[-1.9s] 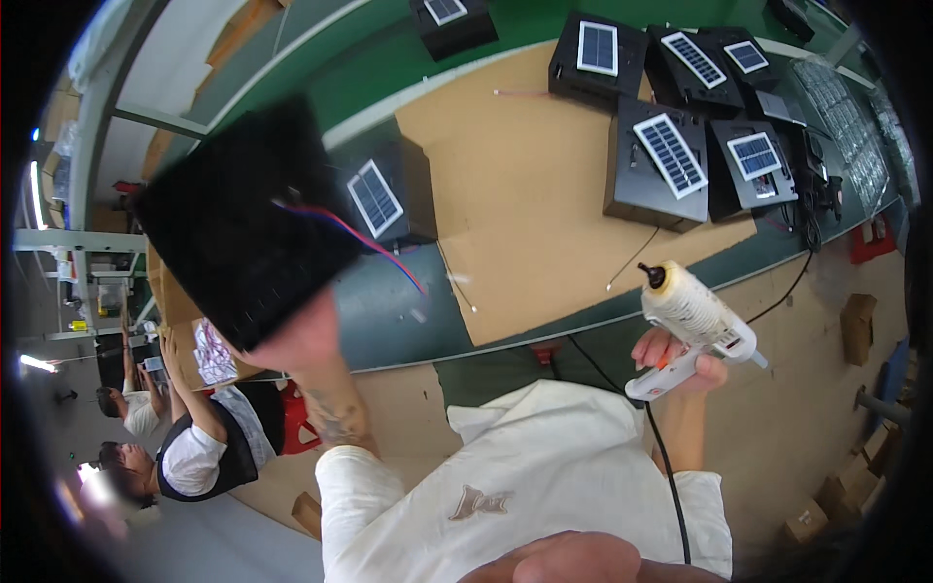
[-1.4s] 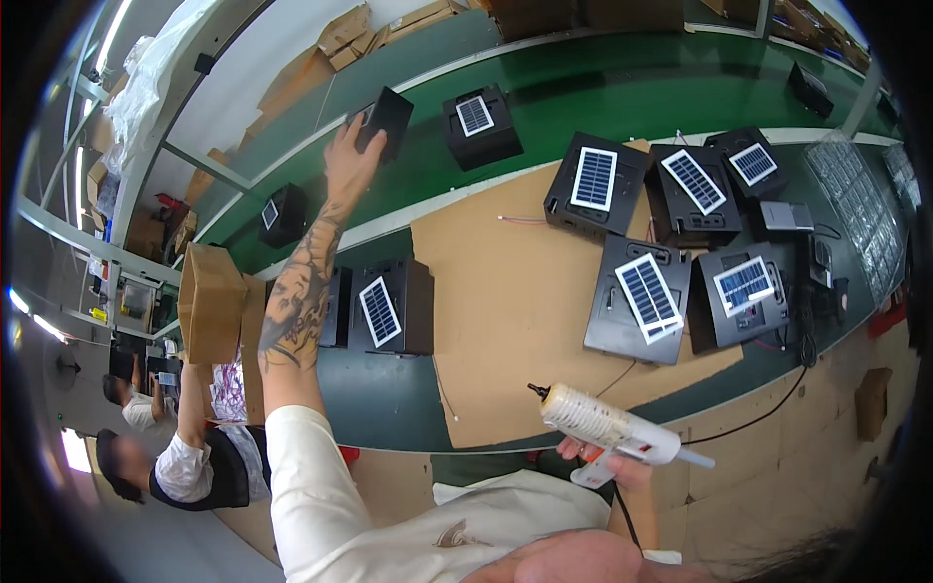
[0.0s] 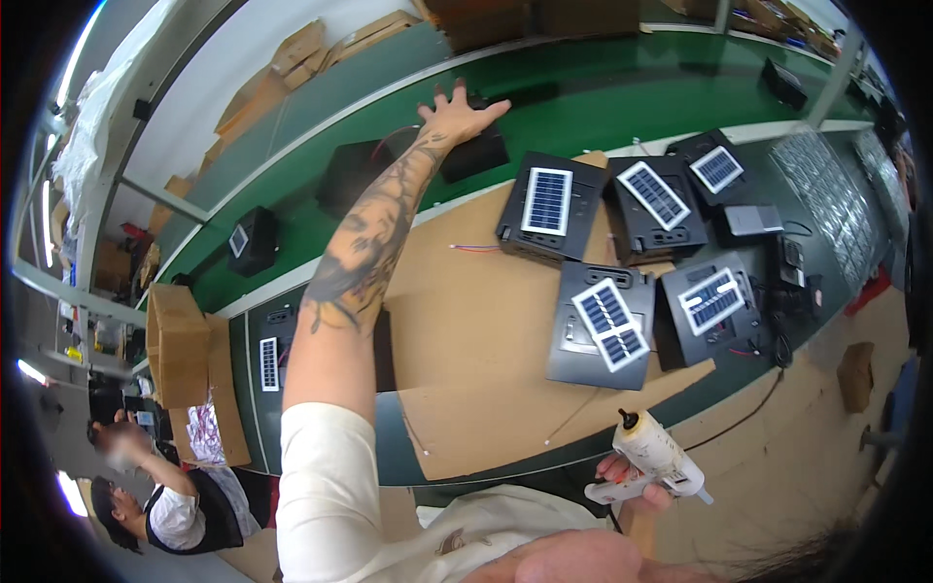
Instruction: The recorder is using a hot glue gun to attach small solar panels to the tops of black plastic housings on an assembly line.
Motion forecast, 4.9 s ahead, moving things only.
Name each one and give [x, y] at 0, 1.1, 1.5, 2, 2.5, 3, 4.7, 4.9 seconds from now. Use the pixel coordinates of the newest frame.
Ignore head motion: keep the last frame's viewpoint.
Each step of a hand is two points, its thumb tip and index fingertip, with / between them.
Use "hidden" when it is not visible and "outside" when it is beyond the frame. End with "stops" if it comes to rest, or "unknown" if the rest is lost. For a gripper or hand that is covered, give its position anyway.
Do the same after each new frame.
white hot glue gun: [659, 456] [622, 496] [624, 493] [608, 492] [601, 496] [614, 497] [545, 460] [541, 456]
black plastic housing: [471, 143] [429, 416] [434, 415] [429, 421] [439, 424] [434, 429] [452, 427] [452, 427]
small solar panel: hidden [416, 426] [424, 430] [420, 420] [441, 419] [456, 415] [435, 378] [426, 383]
left hand: [493, 113]/[450, 88] [429, 472]/[420, 405] [412, 469]/[444, 424] [419, 455]/[427, 397] [446, 445]/[439, 394] [433, 431]/[442, 388] [422, 380]/[418, 361] [422, 380]/[419, 362]
right hand: [650, 495]/[622, 469] [624, 531]/[597, 523] [625, 527]/[599, 519] [613, 526]/[586, 504] [606, 532]/[577, 509] [617, 533]/[590, 524] [542, 503]/[534, 472] [533, 496]/[534, 461]

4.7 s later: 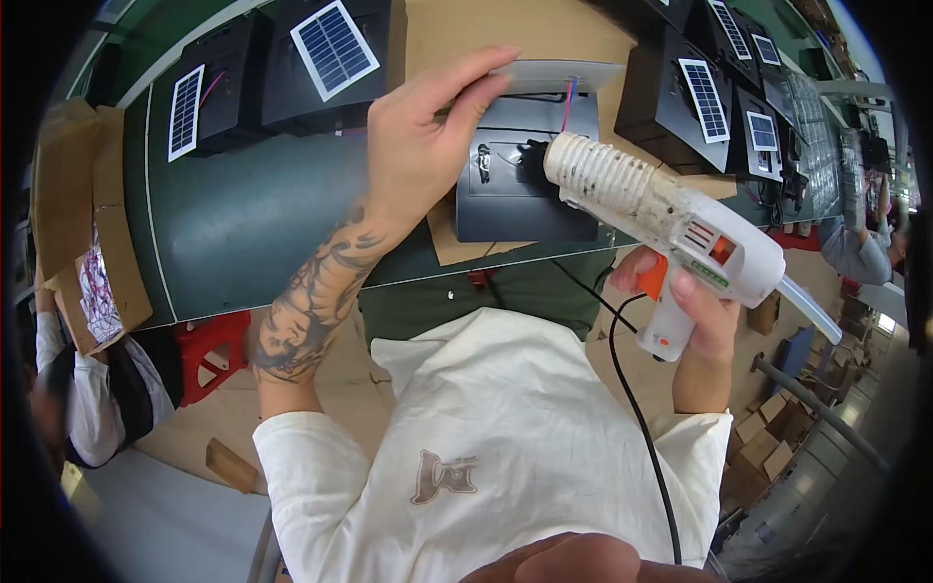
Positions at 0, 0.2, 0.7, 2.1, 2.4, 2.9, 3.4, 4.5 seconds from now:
white hot glue gun: [678, 226] [676, 219] [690, 225] [693, 242] [705, 249] [720, 225] [712, 187] [733, 320]
small solar panel: [554, 76] [552, 75] [555, 77] [555, 77] [556, 77] [555, 75] [550, 80] [543, 122]
left hand: [498, 88]/[506, 56] [498, 89]/[509, 56] [501, 90]/[513, 58] [505, 87]/[522, 56] [504, 88]/[521, 56] [506, 89]/[519, 55] [516, 81]/[528, 47] [471, 131]/[493, 118]
right hand: [674, 286]/[649, 246] [669, 275]/[649, 230] [681, 278]/[670, 227] [688, 303]/[680, 235] [701, 310]/[693, 238] [716, 290]/[708, 223] [711, 250]/[700, 200] [748, 371]/[718, 286]

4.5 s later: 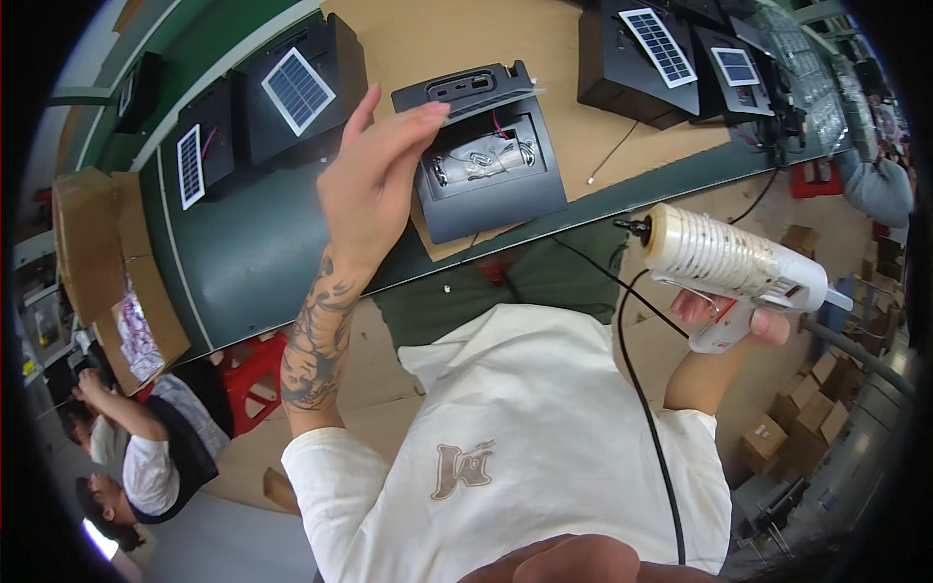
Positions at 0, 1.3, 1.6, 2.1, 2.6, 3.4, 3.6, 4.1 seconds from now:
white hot glue gun: [736, 265] [693, 256] [697, 257] [690, 260] [693, 258] [710, 243] [730, 217] [709, 164]
black plastic housing: [481, 153] [481, 153] [481, 153] [481, 153] [481, 153] [513, 164] [468, 129] [499, 114]
small solar panel: [484, 108] [486, 153] [476, 158] [495, 143] [480, 148] [469, 143] hidden hidden
left hand: [423, 133]/[436, 116] [398, 221]/[466, 174] [375, 218]/[450, 171] [437, 176]/[524, 155] [423, 186]/[510, 173] [448, 255]/[496, 125] [338, 112]/[419, 97] [384, 87]/[473, 82]
right hand: [764, 319]/[714, 232] [716, 297]/[682, 258] [717, 299]/[686, 274] [710, 299]/[679, 264] [712, 298]/[682, 276] [721, 293]/[690, 281] [735, 279]/[711, 270] [711, 238]/[680, 218]

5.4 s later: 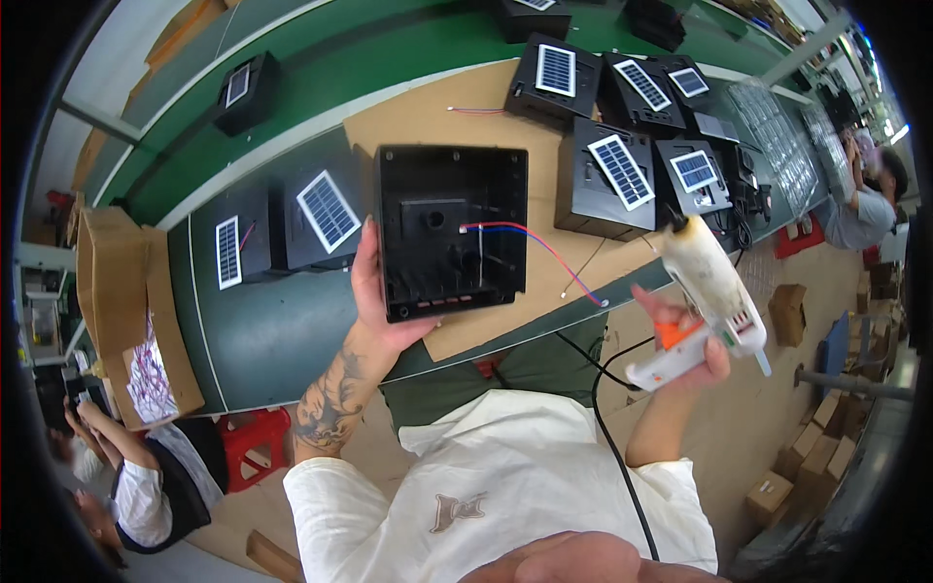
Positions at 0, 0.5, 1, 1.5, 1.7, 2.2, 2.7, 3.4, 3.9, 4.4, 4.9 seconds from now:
white hot glue gun: [714, 291] [597, 268] [592, 264] [595, 264] [595, 265] [592, 270] [596, 317] [670, 335] [675, 338] [684, 352] [689, 372]
black plastic housing: [452, 230] [454, 231] [455, 241] [457, 243] [457, 242] [455, 243] [464, 249] outside outside stops
black plastic housing with solar panel: [532, 16] [532, 16] [532, 16] [532, 16] [532, 16] [532, 16] [532, 16] [532, 16] [532, 16] [647, 21] [675, 80]
left hand: [364, 221]/[436, 204] [387, 232]/[435, 214] [394, 238]/[439, 223] [390, 240]/[432, 225] [389, 238]/[431, 226] [387, 237]/[429, 226] [392, 273]/[428, 243] outside/[457, 6] outside [638, 37]/[629, 13] [680, 118]/[685, 88]
right hand: [717, 353]/[691, 315] [607, 318]/[581, 292] [589, 313]/[576, 275] [592, 312]/[582, 277] [594, 312]/[582, 282] [584, 319]/[575, 284] [584, 353]/[571, 299] [671, 373]/[648, 349] [675, 372]/[657, 356] [680, 380]/[664, 367] [683, 402]/[667, 397]

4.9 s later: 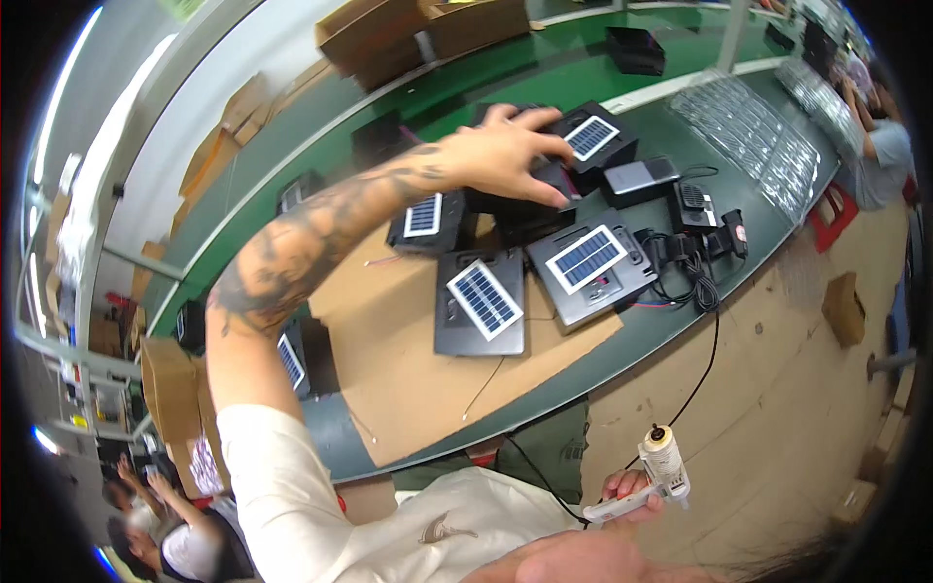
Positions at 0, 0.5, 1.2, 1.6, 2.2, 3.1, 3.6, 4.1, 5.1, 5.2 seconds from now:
white hot glue gun: [662, 466] [648, 461] [627, 457] [574, 473] [577, 469] [570, 451] [517, 456] [447, 430] [454, 426] [455, 427]
black plastic housing: [297, 195] [297, 195] [322, 251] [384, 394] [389, 397] stops
small solar panel: [284, 206] [284, 206] [310, 249] [385, 414] [389, 405] [381, 380] [377, 369] [360, 377] [352, 380] [352, 381]
left hand: [561, 204]/[571, 157] [326, 154]/[303, 137] [331, 279]/[302, 205] [403, 432]/[376, 368] [397, 436]/[404, 384] [360, 404]/[366, 395] [360, 381]/[364, 363] stops
right hand: [654, 500]/[632, 496] [646, 478]/[623, 478] [633, 491]/[604, 492] [588, 497]/[559, 501] [589, 500]/[559, 503] [584, 489]/[555, 488] [528, 507]/[499, 452] [448, 470]/[445, 427] [458, 468]/[452, 415] [458, 468]/[453, 415]

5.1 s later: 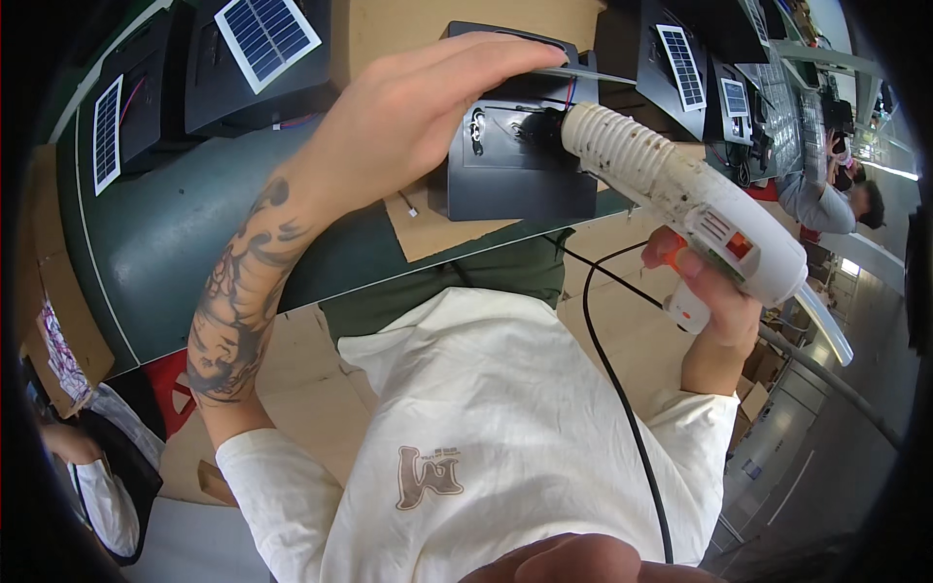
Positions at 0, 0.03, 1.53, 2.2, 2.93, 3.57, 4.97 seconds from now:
white hot glue gun: [697, 207] [699, 208] [707, 217] [728, 196] [720, 267] [690, 262] [688, 250]
small solar panel: [571, 71] [570, 72] [570, 79] [586, 80] [567, 113] [546, 124] [506, 148]
left hand: [485, 78]/[552, 56] [485, 79]/[552, 58] [493, 89]/[562, 64] [507, 82]/[579, 65] [486, 124]/[553, 112] [460, 139]/[535, 128] [504, 278]/[520, 170]
right hand: [685, 268]/[684, 190] [687, 268]/[687, 190] [714, 290]/[701, 209] [744, 260]/[732, 172] [737, 316]/[705, 235] [710, 305]/[673, 238] [697, 294]/[671, 255]

